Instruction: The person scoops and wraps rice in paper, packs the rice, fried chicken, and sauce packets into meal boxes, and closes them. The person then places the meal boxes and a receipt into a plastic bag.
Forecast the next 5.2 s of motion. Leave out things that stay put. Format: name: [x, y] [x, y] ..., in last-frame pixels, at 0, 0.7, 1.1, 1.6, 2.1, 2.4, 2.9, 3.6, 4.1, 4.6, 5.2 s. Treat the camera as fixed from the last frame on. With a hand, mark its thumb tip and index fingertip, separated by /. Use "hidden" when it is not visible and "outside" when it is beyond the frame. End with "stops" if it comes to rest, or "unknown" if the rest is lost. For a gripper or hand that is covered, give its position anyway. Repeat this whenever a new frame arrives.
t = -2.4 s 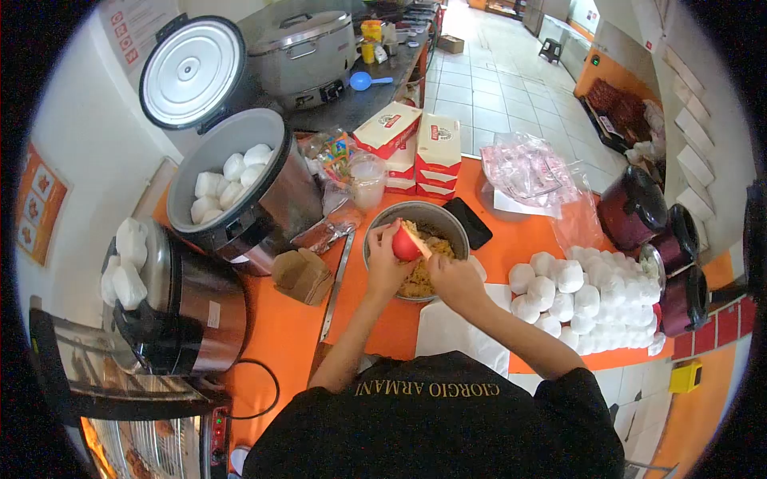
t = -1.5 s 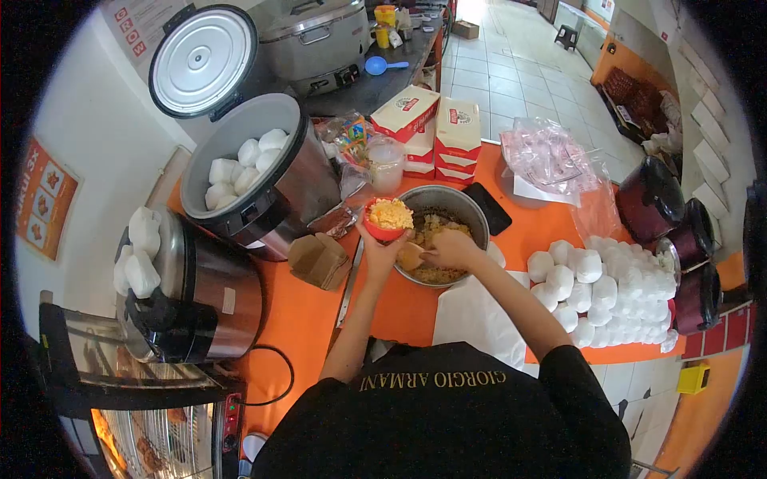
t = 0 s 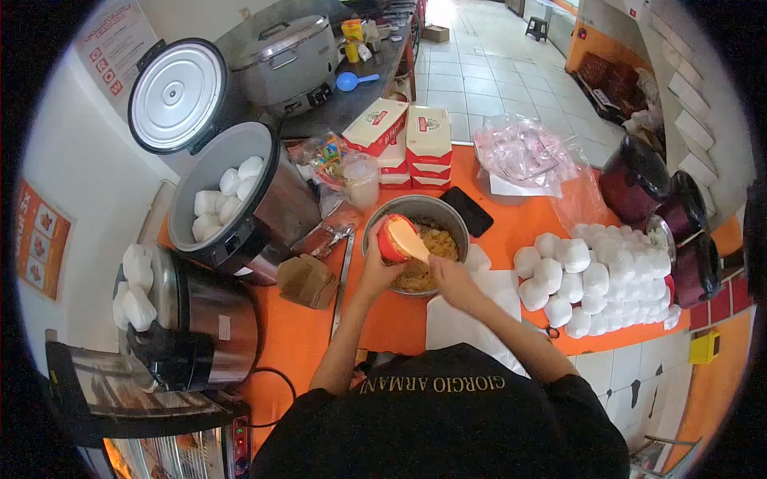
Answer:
red plastic cup: [393, 239] [388, 242] [474, 291] [477, 319] [487, 300] [500, 248] [496, 239] stops
rice paddle: [409, 241] [422, 259] [429, 243] stops
molded yellow rice portion: hidden [388, 238] [474, 289] [477, 310] [478, 327] [478, 327] [478, 327] [478, 327] [478, 327] hidden hidden
white paper rice wrap: [470, 317] [470, 317] [470, 317] [470, 317] [470, 317] [470, 317] [477, 322] [474, 332] [474, 334] [477, 331] [488, 323]
left hand: [416, 262]/[386, 217] [404, 270]/[369, 222] [419, 309]/[407, 256] [425, 307]/[417, 283] [461, 368]/[461, 356] [468, 365]/[465, 355] [471, 354]/[465, 350] [434, 378]/[443, 367] [437, 333]/[428, 318] [477, 335]/[467, 313] [475, 337]/[487, 308]
right hand: [433, 255]/[434, 268] [424, 251]/[426, 246] [495, 269]/[461, 275] [475, 331]/[481, 305] [484, 313]/[495, 277] [493, 255]/[518, 233] [502, 347]/[501, 328] [519, 372]/[513, 365] [514, 343]/[516, 347] [507, 334]/[512, 318] [508, 349]/[500, 347]

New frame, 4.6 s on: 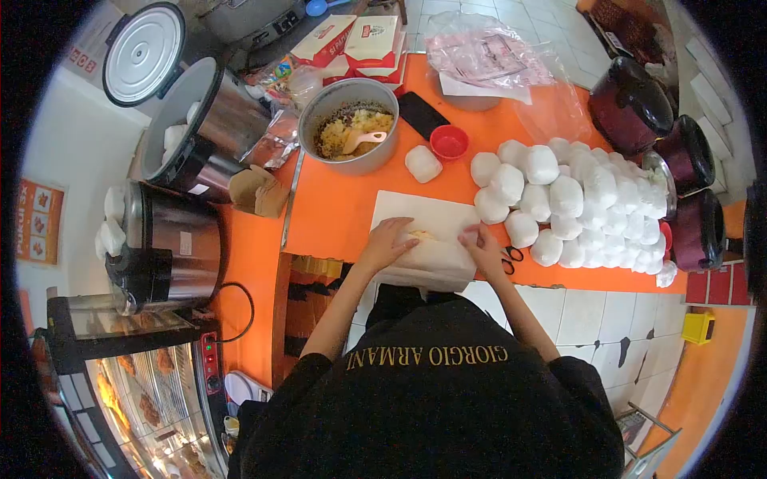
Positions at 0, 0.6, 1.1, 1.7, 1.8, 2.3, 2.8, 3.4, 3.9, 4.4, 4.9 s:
white paper rice wrap: [425, 242] [431, 231] [422, 249] [421, 220] [422, 220] [429, 220] [449, 227] [395, 222] [333, 226] [407, 373] [464, 465]
paper-wrapped rice ball: [423, 164] [423, 164] [423, 164] [423, 164] [423, 164] [423, 164] [423, 164] [423, 164] [407, 166] [399, 256] [456, 466]
left hand: [417, 243]/[410, 219] [412, 245]/[421, 210] [390, 260]/[399, 255] [405, 224]/[400, 207] [405, 228]/[401, 214] [414, 225]/[412, 219] [419, 227]/[434, 216] [405, 222]/[395, 208] [317, 226]/[325, 213] [401, 374]/[383, 371] [452, 477]/[451, 467]
right hand: [459, 247]/[467, 231] [451, 262]/[442, 259] [451, 273]/[449, 267] [443, 198]/[440, 190] [437, 205]/[436, 201] [434, 222]/[450, 210] [462, 208]/[443, 206] [398, 189]/[403, 198] [407, 169]/[400, 158] [405, 265]/[381, 245] [445, 469]/[439, 466]

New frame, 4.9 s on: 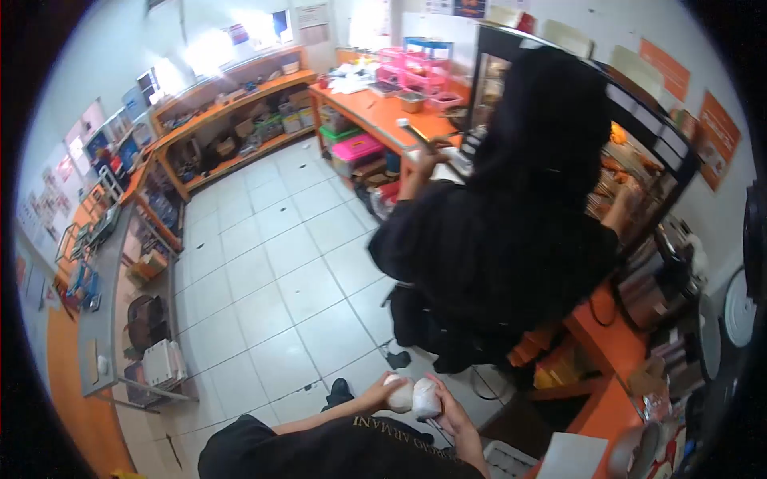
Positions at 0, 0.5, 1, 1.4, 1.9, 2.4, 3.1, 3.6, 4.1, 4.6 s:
white paper rice wrap: [400, 393] [269, 285] [291, 200] [334, 153] [390, 130] [400, 133] stops
paper-wrapped rice ball: [427, 398] [299, 294] [324, 199] [379, 150] [409, 139] stops
cardboard meal box: hidden hidden hidden hidden hidden [451, 11] [384, 38] [377, 58] [385, 86] [393, 87]
cardboard meal box: hidden hidden hidden hidden hidden [451, 14] [383, 39] [369, 61] [362, 66] [371, 85]
left hand: [405, 378]/[402, 376] [259, 269]/[277, 275] [283, 189]/[294, 194] [331, 144]/[336, 150] [391, 126]/[390, 127] [403, 118]/[405, 113] [386, 62]/[391, 62] [374, 87]/[380, 92] [353, 82]/[356, 87] [373, 88]/[371, 94]
right hand: [436, 390]/[426, 377] [307, 280]/[298, 283] [330, 189]/[325, 196] [378, 146]/[389, 151] [411, 136]/[417, 142] [451, 31]/[450, 19] [406, 68]/[408, 68] [377, 91]/[386, 83] [407, 96]/[409, 97] [412, 94]/[418, 92]

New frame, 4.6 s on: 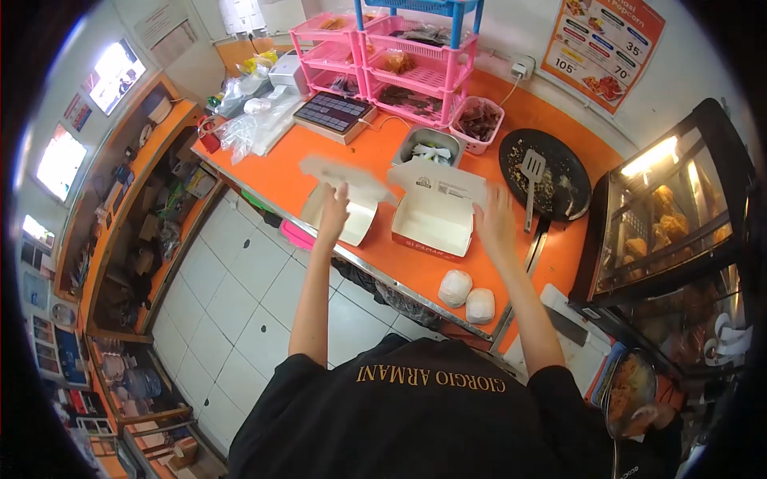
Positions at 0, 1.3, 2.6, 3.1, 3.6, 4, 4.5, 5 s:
white paper rice wrap: [454, 287] [430, 227] stops
cardboard meal box: [345, 204] [349, 192] [358, 192] [366, 189] stops
left hand: [341, 185]/[335, 186] [335, 294]/[334, 284] [344, 201]/[333, 184] [410, 258]/[401, 237] [494, 458]/[490, 452] outside unknown
right hand: [474, 203]/[485, 191] [437, 240]/[458, 211] [407, 360]/[420, 347] [445, 396]/[453, 387] [455, 453]/[457, 456] [443, 466]/[440, 473] [454, 451]/[455, 450] [447, 460]/[446, 461]

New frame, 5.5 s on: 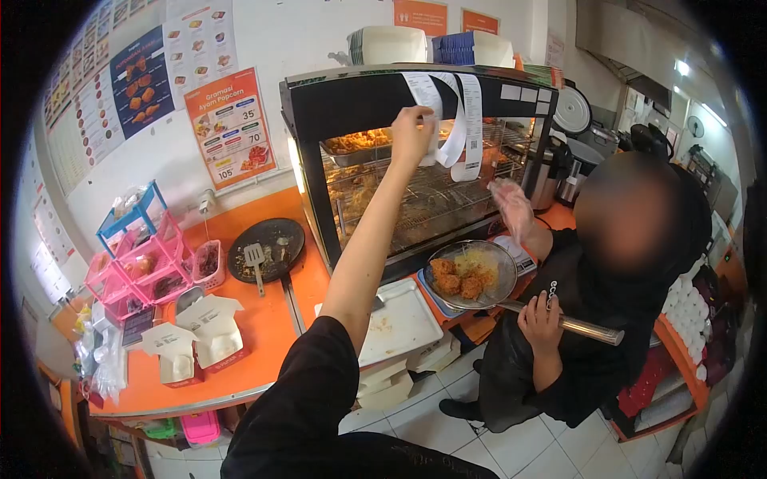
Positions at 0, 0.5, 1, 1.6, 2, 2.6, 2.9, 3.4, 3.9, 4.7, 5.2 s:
printed receipt: [425, 110] [291, 261] [161, 371] [232, 328] [252, 292] [255, 275] [254, 272] [252, 276] [248, 284] [243, 308] [295, 334]
long curled receipt: [454, 134] [454, 134] [454, 134] [390, 301] [385, 287] [494, 125] [454, 160] [445, 160] [451, 156] [444, 260] [336, 253]
left hand: [434, 120]/[430, 110] [272, 287]/[245, 235] [158, 384]/[142, 354] [215, 328]/[206, 299] [234, 300]/[223, 268] [235, 290]/[222, 251] [235, 286]/[222, 248] [239, 288]/[229, 252] [236, 293]/[225, 259] [231, 307]/[224, 285] [295, 295]/[305, 293]
right hand: [438, 438]/[442, 439] [414, 447]/[421, 444] [393, 336]/[399, 329] [399, 303]/[410, 298] [367, 251]/[361, 241] [402, 61]/[409, 56] [357, 76]/[367, 68] [365, 90]/[364, 74] [376, 88]/[374, 71] [445, 241]/[454, 240] [339, 286]/[341, 282]

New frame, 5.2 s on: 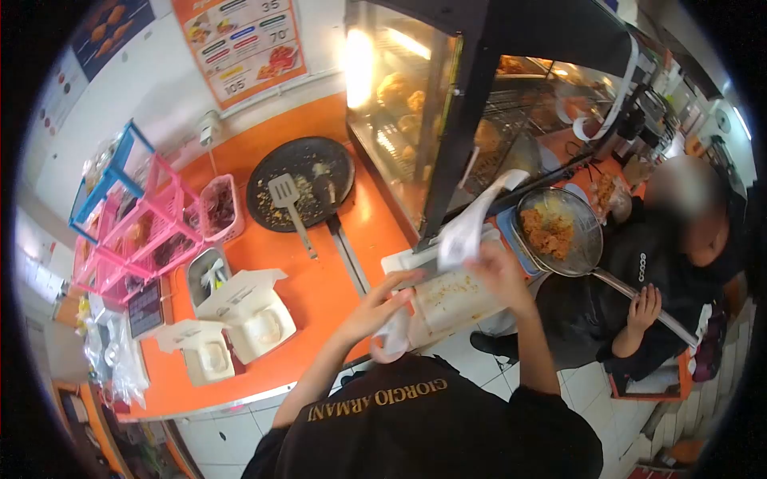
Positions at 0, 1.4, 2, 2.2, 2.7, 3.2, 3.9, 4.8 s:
white paper rice wrap: [262, 327] [343, 302] [345, 304] [345, 304] [345, 304] [345, 304] hidden hidden
paper-wrapped rice ball: [212, 357] [212, 357] [213, 358] [239, 351] [262, 339] [200, 359] hidden hidden
cardboard meal box: [256, 320] [338, 297] [327, 303] stops
cardboard meal box: [206, 352] [206, 352] [209, 352] [237, 343] [269, 324] [275, 328] stops
printed receipt: [393, 329] hidden [259, 365] [294, 352] [313, 373] [172, 374] [125, 369] [130, 354]
long curled receipt: [470, 225] [582, 83] [584, 101] [587, 97] hidden hidden hidden hidden
orange sauce packet: hidden hidden hidden hidden hidden hidden [157, 227] [123, 267]
left hand: [411, 290]/[418, 280] [391, 326]/[385, 305] [244, 364]/[240, 359] [273, 351]/[269, 342] [302, 355]/[285, 339] [162, 368]/[159, 360] [124, 371]/[120, 365] [132, 361]/[128, 352]
right hand: [466, 268]/[467, 261] [608, 15]/[599, 1] [614, 0]/[608, 1] outside/[609, 4] [594, 13]/[594, 8] [139, 217]/[135, 203] [154, 218]/[154, 213] [123, 259]/[122, 256]

